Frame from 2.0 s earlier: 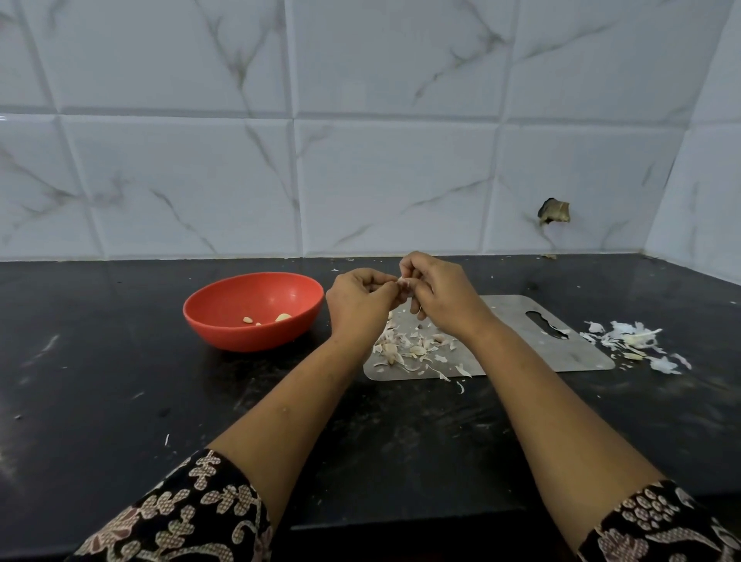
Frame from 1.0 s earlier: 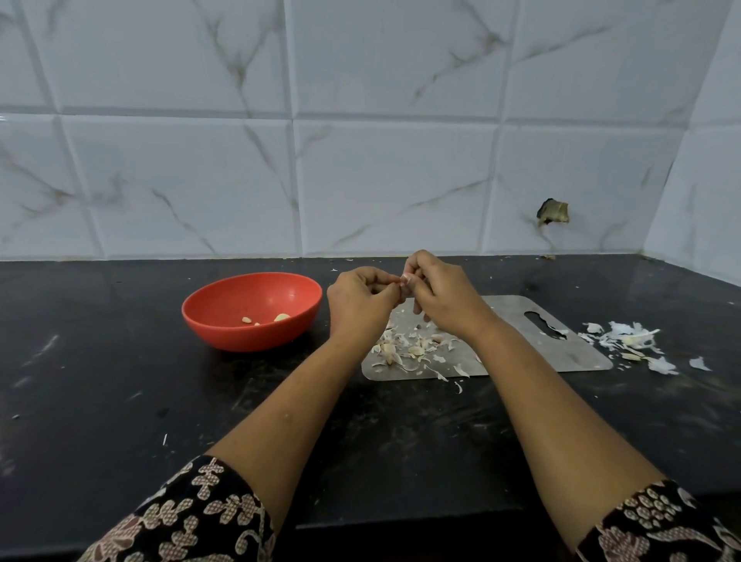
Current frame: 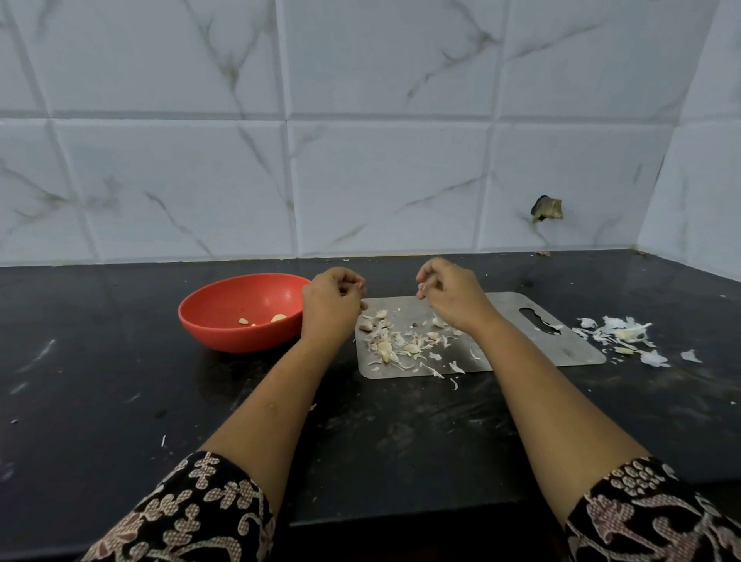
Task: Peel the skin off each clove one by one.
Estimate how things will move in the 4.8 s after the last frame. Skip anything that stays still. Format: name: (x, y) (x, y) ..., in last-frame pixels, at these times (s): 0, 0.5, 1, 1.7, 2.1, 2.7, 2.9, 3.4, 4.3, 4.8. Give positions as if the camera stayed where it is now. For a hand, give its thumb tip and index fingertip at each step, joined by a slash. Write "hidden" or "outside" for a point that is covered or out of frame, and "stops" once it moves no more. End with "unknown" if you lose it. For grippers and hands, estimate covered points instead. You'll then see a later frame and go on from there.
small garlic clove: hidden hidden (326, 301) (362, 282) (397, 296) (396, 286) (394, 283) (397, 293) (385, 283) (391, 285)
left hand: (352, 285)/(361, 283) (312, 269)/(331, 244) (280, 267)/(297, 237) (329, 271)/(345, 251) (395, 301)/(401, 281) (386, 286)/(391, 295) (391, 285)/(389, 295) (395, 292)/(400, 301) (381, 277)/(397, 290) (389, 280)/(403, 298)
right hand: (430, 283)/(419, 282) (425, 315)/(416, 318) (341, 300)/(319, 283) (366, 286)/(359, 281) (395, 294)/(407, 286) (398, 283)/(396, 285) (396, 283)/(396, 287) (400, 288)/(399, 292) (394, 292)/(399, 288) (395, 276)/(395, 281)

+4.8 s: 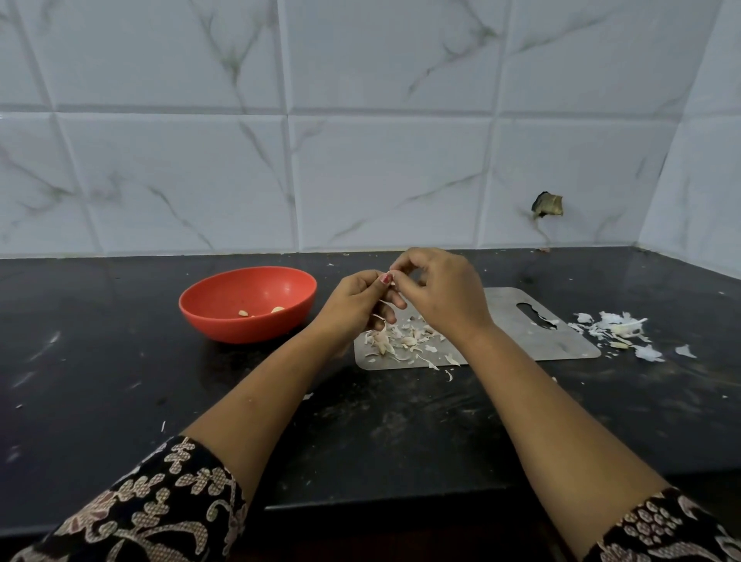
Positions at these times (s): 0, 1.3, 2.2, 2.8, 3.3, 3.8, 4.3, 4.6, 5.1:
small garlic clove: (388, 277) (391, 293) (390, 286) hidden hidden hidden (384, 290) (384, 287) (390, 283)
left hand: (387, 273)/(400, 291) (382, 292)/(393, 299) (379, 286)/(390, 301) (389, 274)/(397, 296) (381, 279)/(384, 305) (375, 284)/(379, 309) (377, 280)/(377, 305) stops
right hand: (392, 269)/(392, 274) (400, 289)/(396, 294) (396, 285)/(394, 294) (395, 281)/(383, 276) (389, 291)/(386, 308) (386, 295)/(387, 314) (395, 289)/(389, 299) (387, 287)/(387, 298) (393, 280)/(397, 295)

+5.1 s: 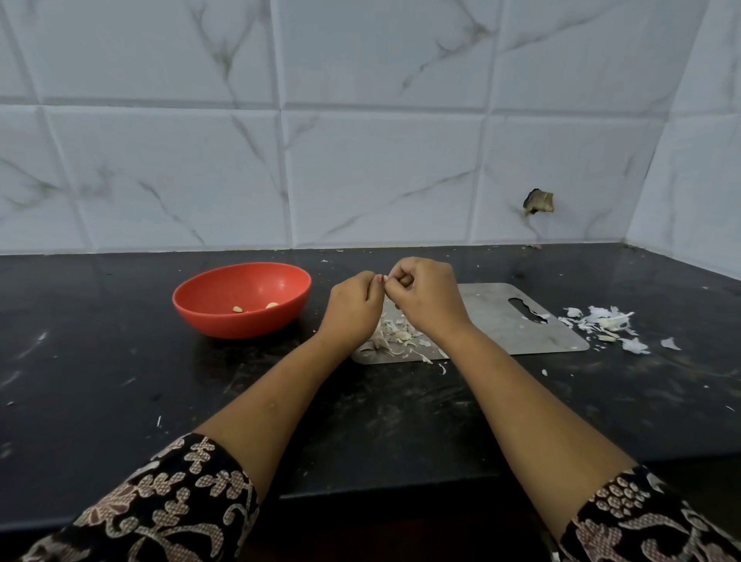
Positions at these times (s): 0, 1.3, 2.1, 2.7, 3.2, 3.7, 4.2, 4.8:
left hand: (375, 274)/(374, 300) (385, 278)/(385, 305) (380, 281)/(381, 285) (376, 277)/(383, 284) (374, 277)/(379, 279) (381, 284)/(388, 284) (380, 284)/(385, 281) (380, 279)/(386, 268)
right hand: (388, 276)/(391, 290) (395, 280)/(385, 285) (390, 277)/(385, 283) (392, 276)/(385, 284) (391, 293)/(394, 298) (393, 281)/(386, 295) (392, 281)/(387, 294) (379, 282)/(387, 279)

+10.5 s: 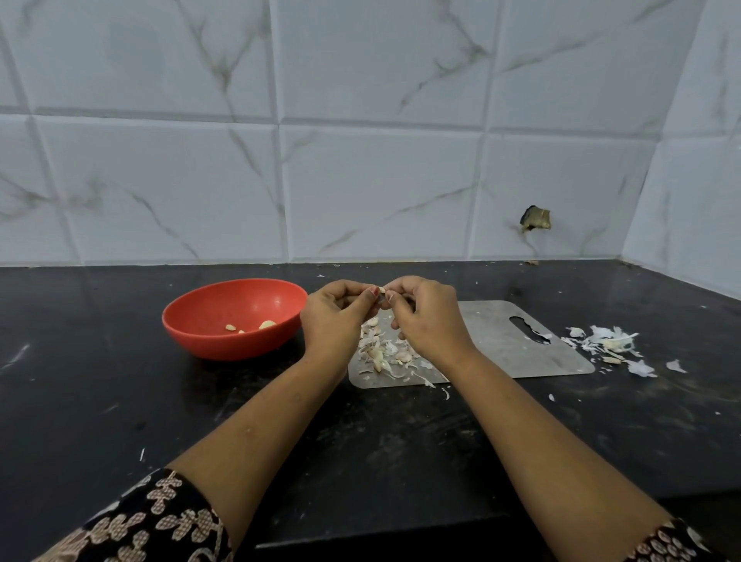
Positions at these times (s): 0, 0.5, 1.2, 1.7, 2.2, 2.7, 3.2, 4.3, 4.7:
left hand: (375, 288)/(376, 290) (374, 289)/(376, 285) (378, 290)/(381, 290) (378, 294)/(383, 297) (381, 303)/(385, 304) (377, 300)/(385, 305) (380, 298)/(393, 293) (382, 297)/(395, 309) (380, 298)/(392, 312)
right hand: (392, 291)/(379, 295) (391, 291)/(381, 299) (395, 293)/(389, 304) (387, 311)/(394, 316) (388, 298)/(379, 301) (387, 300)/(382, 298) (383, 297)/(389, 298) (382, 302)/(392, 298) (379, 306)/(393, 302)

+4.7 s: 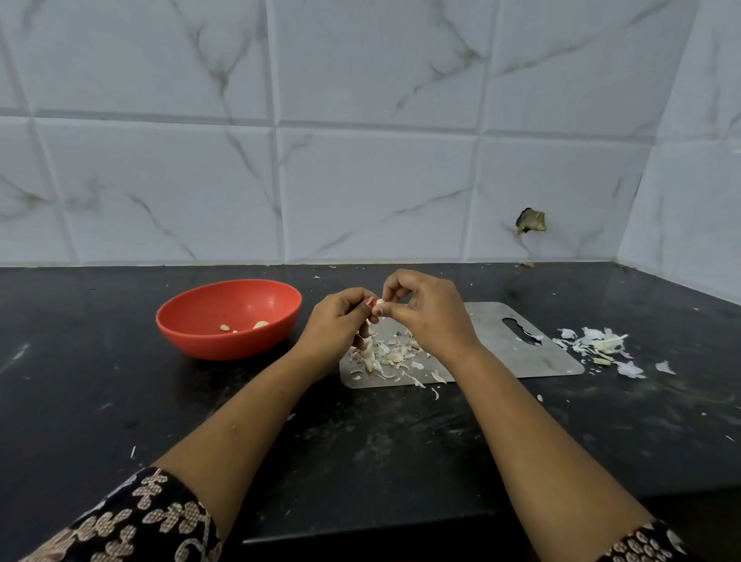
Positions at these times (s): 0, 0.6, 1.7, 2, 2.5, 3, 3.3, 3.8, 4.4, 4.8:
left hand: (372, 299)/(383, 313) (371, 303)/(383, 316) (370, 304)/(382, 317) (372, 303)/(385, 313) (372, 303)/(387, 310) (366, 302)/(378, 303) (366, 302)/(377, 305) (367, 303)/(377, 305) (368, 297)/(382, 293) (368, 296)/(381, 296)

